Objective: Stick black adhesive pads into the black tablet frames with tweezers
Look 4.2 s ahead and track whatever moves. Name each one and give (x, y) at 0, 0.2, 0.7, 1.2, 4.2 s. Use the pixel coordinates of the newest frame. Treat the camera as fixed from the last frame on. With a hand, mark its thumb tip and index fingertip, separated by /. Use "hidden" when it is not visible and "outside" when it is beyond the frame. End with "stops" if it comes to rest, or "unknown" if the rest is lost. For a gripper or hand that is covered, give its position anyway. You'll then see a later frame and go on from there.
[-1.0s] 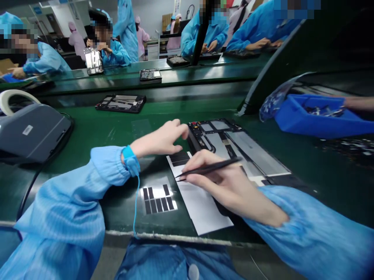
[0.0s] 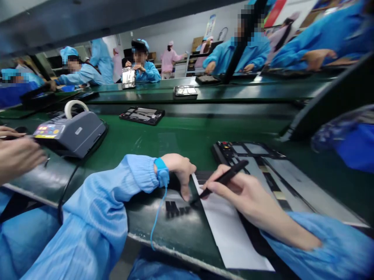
black tweezers: (222, 180) (290, 144) (246, 150) (248, 147) hidden
black tablet frame: (275, 191) (275, 191) (275, 191) (275, 191) (230, 142)
black adhesive pad: (193, 205) (249, 172) hidden hidden hidden
left hand: (185, 202)/(188, 178) (201, 185)/(190, 174) (219, 182)/(229, 170) (220, 182)/(232, 173) (223, 186)/(239, 169)
right hand: (207, 180)/(210, 189) (259, 147)/(259, 156) (231, 147)/(240, 158) (235, 147)/(244, 155) (238, 167)/(253, 155)

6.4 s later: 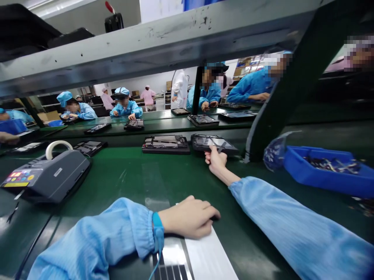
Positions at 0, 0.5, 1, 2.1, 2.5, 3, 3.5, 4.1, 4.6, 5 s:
black tweezers: hidden hidden hidden (219, 205) (258, 199) (255, 202) (260, 210) (248, 190) (179, 230) (179, 227)
black tablet frame: (213, 144) (228, 170) (257, 226) stops
left hand: (209, 222)/(217, 219) (215, 225)/(210, 226) (199, 225)/(194, 222) (192, 214)/(194, 209) (216, 212)/(224, 207) (217, 218)/(228, 212) (214, 214)/(228, 216) (200, 207)/(207, 205) (165, 226)/(175, 201) unknown

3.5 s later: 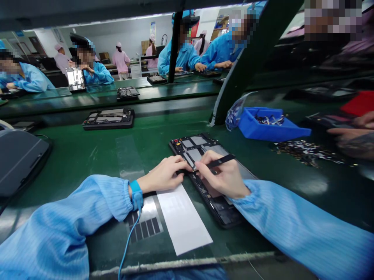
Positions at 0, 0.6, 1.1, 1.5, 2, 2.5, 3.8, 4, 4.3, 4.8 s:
black tweezers: (216, 163) (209, 147) (151, 194) (151, 191) (150, 186) (149, 190) (186, 142) stops
left hand: (182, 173)/(192, 173) (171, 171)/(177, 168) (141, 192)/(150, 170) unknown
right hand: (196, 162)/(203, 173) (183, 151)/(188, 153) (137, 202)/(141, 205) (138, 199)/(141, 204) (137, 196)/(140, 200) (135, 199)/(141, 201) (180, 145)/(186, 151) (180, 145)/(185, 151) (181, 145)/(186, 151) (182, 143)/(185, 148)

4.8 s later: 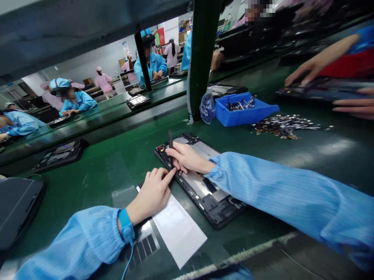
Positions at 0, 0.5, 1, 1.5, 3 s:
black tweezers: (171, 147) (174, 145) (173, 146) (236, 209) hidden
black tablet frame: (200, 180) (200, 180) (200, 180) (199, 175) (129, 128)
left hand: (167, 184)/(177, 170) (170, 188)/(180, 175) (177, 196)/(187, 186) (165, 177)/(165, 176) (170, 187)/(173, 188)
right hand: (166, 150)/(170, 154) (168, 146)/(172, 150) (166, 149)/(174, 155) (229, 204)/(230, 197) (148, 131)/(148, 129)

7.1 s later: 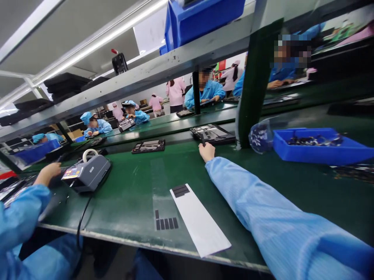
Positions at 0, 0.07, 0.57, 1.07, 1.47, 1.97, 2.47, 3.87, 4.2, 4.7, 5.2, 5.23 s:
black tweezers: hidden hidden (202, 140) hidden hidden hidden (254, 177) (196, 181) (216, 172) (221, 173) (222, 177) (224, 175)
black tablet frame: (212, 134) (212, 134) (207, 136) (204, 135) (197, 134) (196, 136) (209, 165) (218, 186) stops
right hand: (198, 144)/(200, 145) (197, 144)/(199, 145) (199, 142)/(201, 143) (210, 137)/(208, 138) (203, 133)/(200, 134) (202, 132)/(202, 141) (240, 174)/(240, 199) (187, 187)/(193, 190) (203, 173)/(213, 179) (206, 171)/(217, 179) (205, 176)/(215, 184) (206, 175)/(217, 183)

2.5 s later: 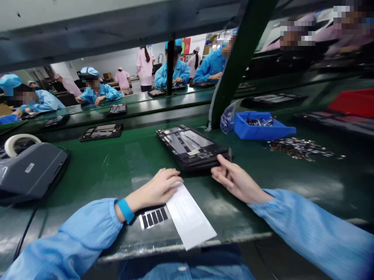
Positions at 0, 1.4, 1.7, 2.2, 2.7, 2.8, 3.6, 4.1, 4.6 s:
black tweezers: (230, 156) (180, 166) (200, 154) (203, 155) (206, 159) (208, 157) (152, 187) (151, 185) (191, 148)
black tablet frame: (190, 147) (205, 170) stops
left hand: (176, 189)/(183, 184) (168, 182)/(175, 178) (169, 179)/(176, 179) (180, 174)/(188, 170) (179, 173)/(188, 173) (179, 174)/(188, 174) (143, 199)/(149, 189) unknown
right hand: (219, 154)/(216, 177) (170, 174)/(176, 176) (187, 157)/(196, 162) (189, 154)/(198, 161) (189, 160)/(198, 167) (190, 158)/(199, 165) (142, 195)/(147, 200) (138, 194)/(146, 196) (185, 147)/(190, 154)

